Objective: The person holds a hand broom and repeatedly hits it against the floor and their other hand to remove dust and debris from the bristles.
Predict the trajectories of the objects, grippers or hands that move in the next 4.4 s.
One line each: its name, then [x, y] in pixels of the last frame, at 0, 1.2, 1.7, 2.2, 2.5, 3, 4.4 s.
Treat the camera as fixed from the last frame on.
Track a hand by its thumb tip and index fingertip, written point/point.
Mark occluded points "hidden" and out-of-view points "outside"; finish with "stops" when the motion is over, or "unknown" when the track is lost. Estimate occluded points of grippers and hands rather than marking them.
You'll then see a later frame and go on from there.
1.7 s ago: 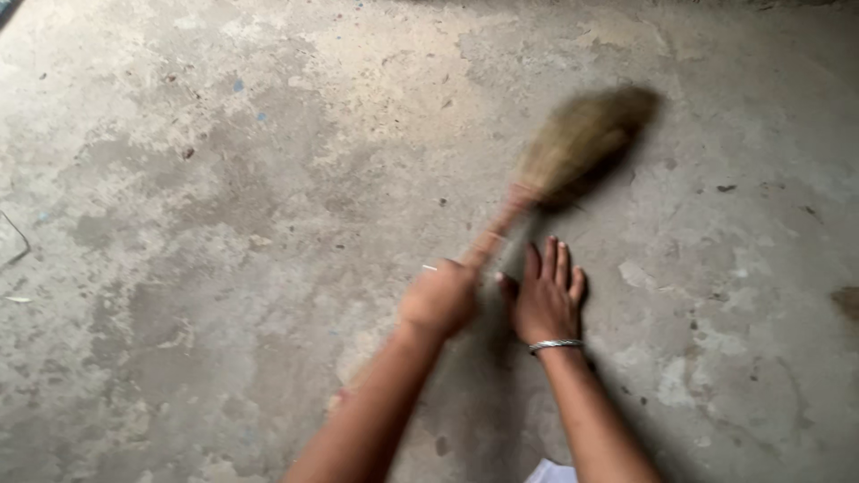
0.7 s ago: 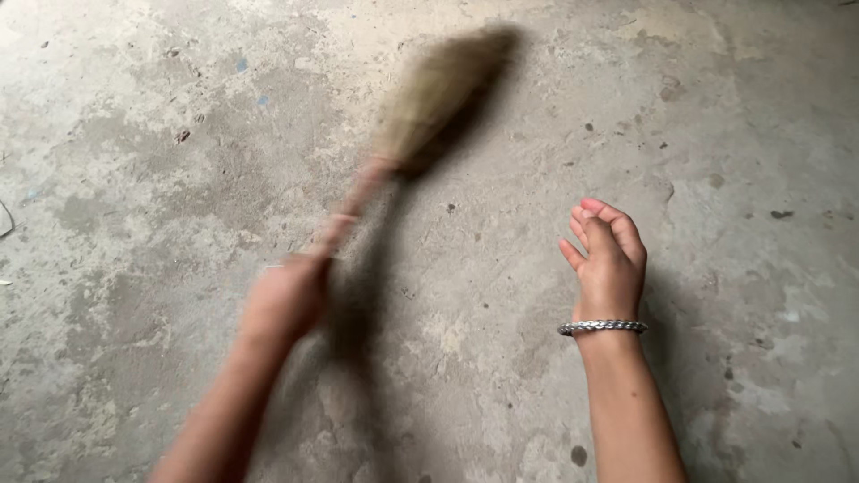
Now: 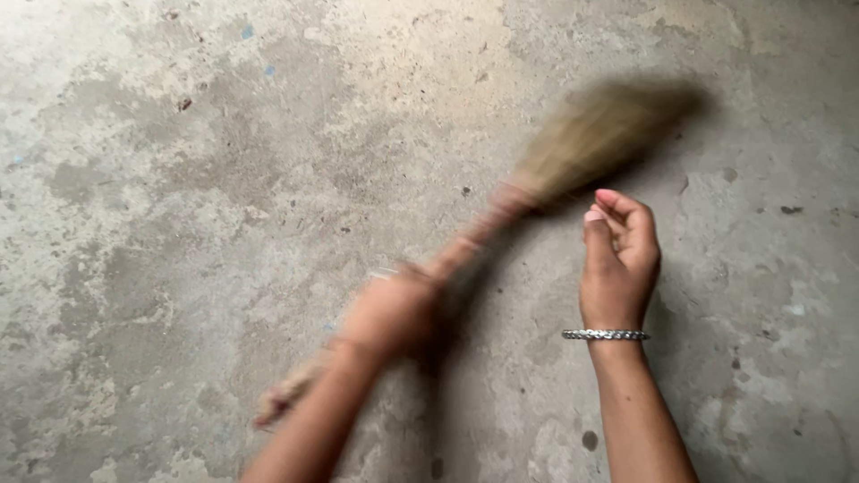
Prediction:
straw hand broom: [481, 233] [173, 184] [526, 237] [316, 168] [539, 261] [328, 176] [249, 196]
left hand: [432, 272]/[445, 240] [204, 221]/[198, 196] [466, 287]/[471, 257] [328, 236]/[332, 240] [487, 298]/[501, 271] [329, 255]/[333, 226] [260, 238]/[258, 219]
right hand: [593, 212]/[600, 194] [547, 246]/[597, 219] [534, 259]/[586, 234] [538, 260]/[588, 237] [534, 265]/[580, 241] [550, 233]/[584, 206] [553, 252]/[580, 224]

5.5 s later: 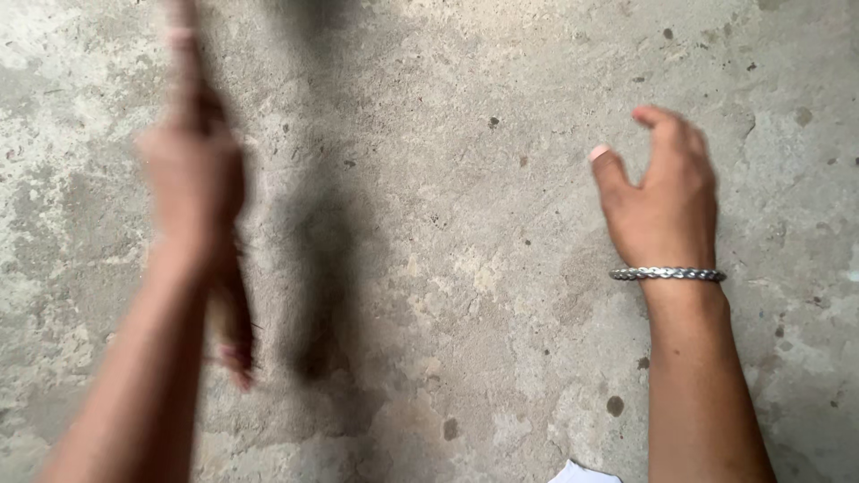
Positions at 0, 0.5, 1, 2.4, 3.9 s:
straw hand broom: [185, 60] [430, 153] [618, 161] [173, 84] [463, 130]
left hand: [226, 103]/[200, 33] [388, 221]/[379, 210] [520, 219]/[538, 190] [192, 112]/[180, 82] [419, 202]/[414, 200]
right hand: [598, 156]/[639, 118] [570, 222]/[595, 182] [534, 252]/[579, 209] [524, 255]/[585, 203] [518, 250]/[577, 201]

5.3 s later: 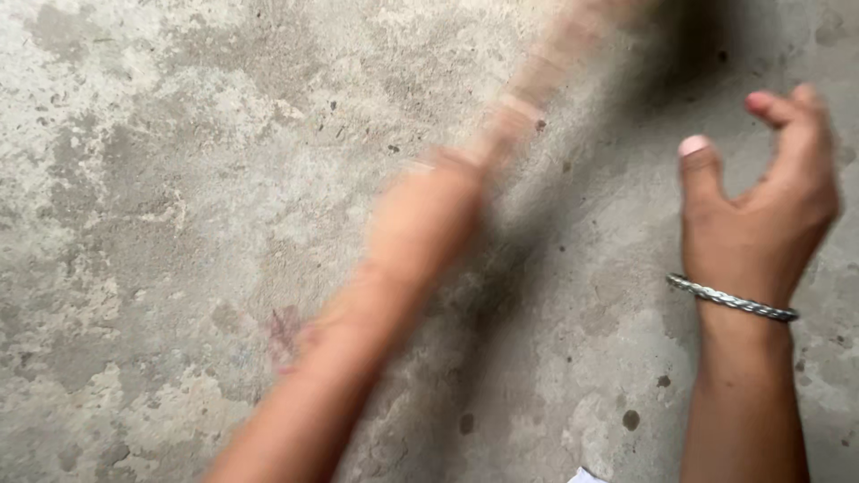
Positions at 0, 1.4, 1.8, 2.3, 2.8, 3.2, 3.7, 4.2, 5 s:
straw hand broom: [517, 114] [199, 67] [633, 250] [192, 57] [599, 219] [203, 52] [557, 180] [468, 73] [374, 61]
left hand: [479, 182]/[481, 142] [213, 111]/[204, 45] [560, 245]/[601, 209] [210, 98]/[221, 79] [537, 239]/[547, 220] [231, 100]/[215, 34] [504, 224]/[485, 228] [432, 144]/[432, 135] [377, 129]/[378, 126]
right hand: [680, 167]/[736, 130] [660, 169]/[698, 132] [697, 174]/[698, 142] [675, 163]/[680, 148] [710, 172]/[692, 150] [690, 158]/[672, 147] [659, 169]/[651, 153] [532, 279]/[598, 197] [521, 277]/[590, 192]

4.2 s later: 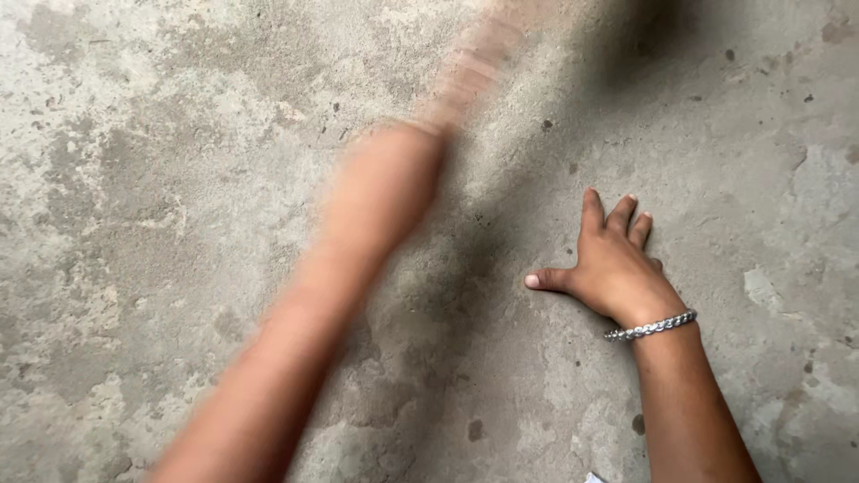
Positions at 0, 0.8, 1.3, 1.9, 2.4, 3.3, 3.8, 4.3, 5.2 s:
straw hand broom: [470, 70] [373, 57] [440, 123] [647, 283] [245, 48] [333, 50] [410, 146] [636, 289] [640, 314]
left hand: [433, 143]/[433, 133] [376, 127]/[377, 124] [398, 185]/[386, 178] [598, 282]/[614, 260] [284, 117]/[291, 122] [339, 142]/[370, 49] [369, 206]/[352, 206] [546, 292]/[588, 256] [587, 309]/[635, 290]
right hand: [532, 278]/[597, 195] [521, 275]/[590, 189] [515, 276]/[586, 191] [683, 227]/[724, 188] [632, 205]/[678, 168] [669, 199]/[718, 168] [682, 203]/[725, 181] [753, 210]/[829, 173] [735, 224]/[779, 192]

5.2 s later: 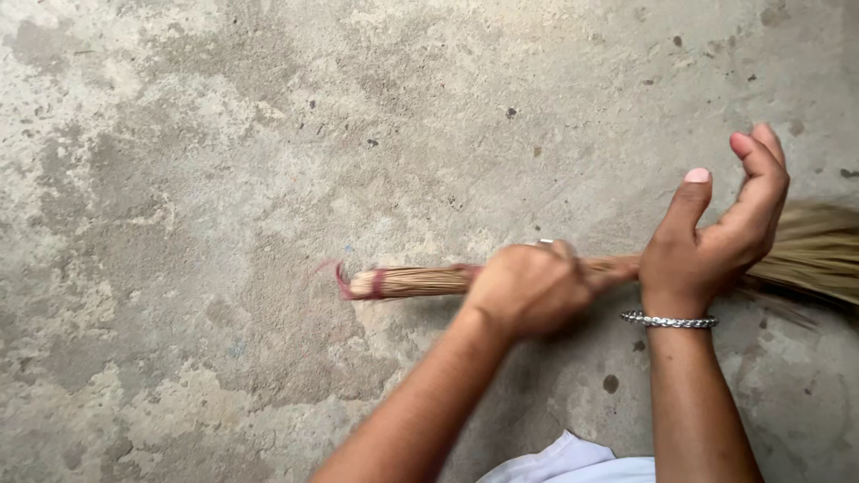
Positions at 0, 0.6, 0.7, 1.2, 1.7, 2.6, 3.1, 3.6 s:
straw hand broom: [617, 270] [376, 64] [569, 163] [201, 89] [602, 257] [540, 190] [347, 68] [308, 107]
left hand: [567, 268]/[613, 247] [349, 144]/[371, 68] [482, 210]/[507, 171] [233, 148]/[222, 79] [541, 254]/[544, 239] [484, 229]/[482, 208] [342, 135]/[345, 79] [289, 161]/[285, 118]
right hand: [697, 172]/[735, 136] [677, 166]/[702, 135] [678, 161]/[704, 130] [666, 174]/[686, 143] [674, 173]/[693, 142] [669, 169]/[669, 149] [667, 173]/[663, 148] [662, 171]/[660, 153]

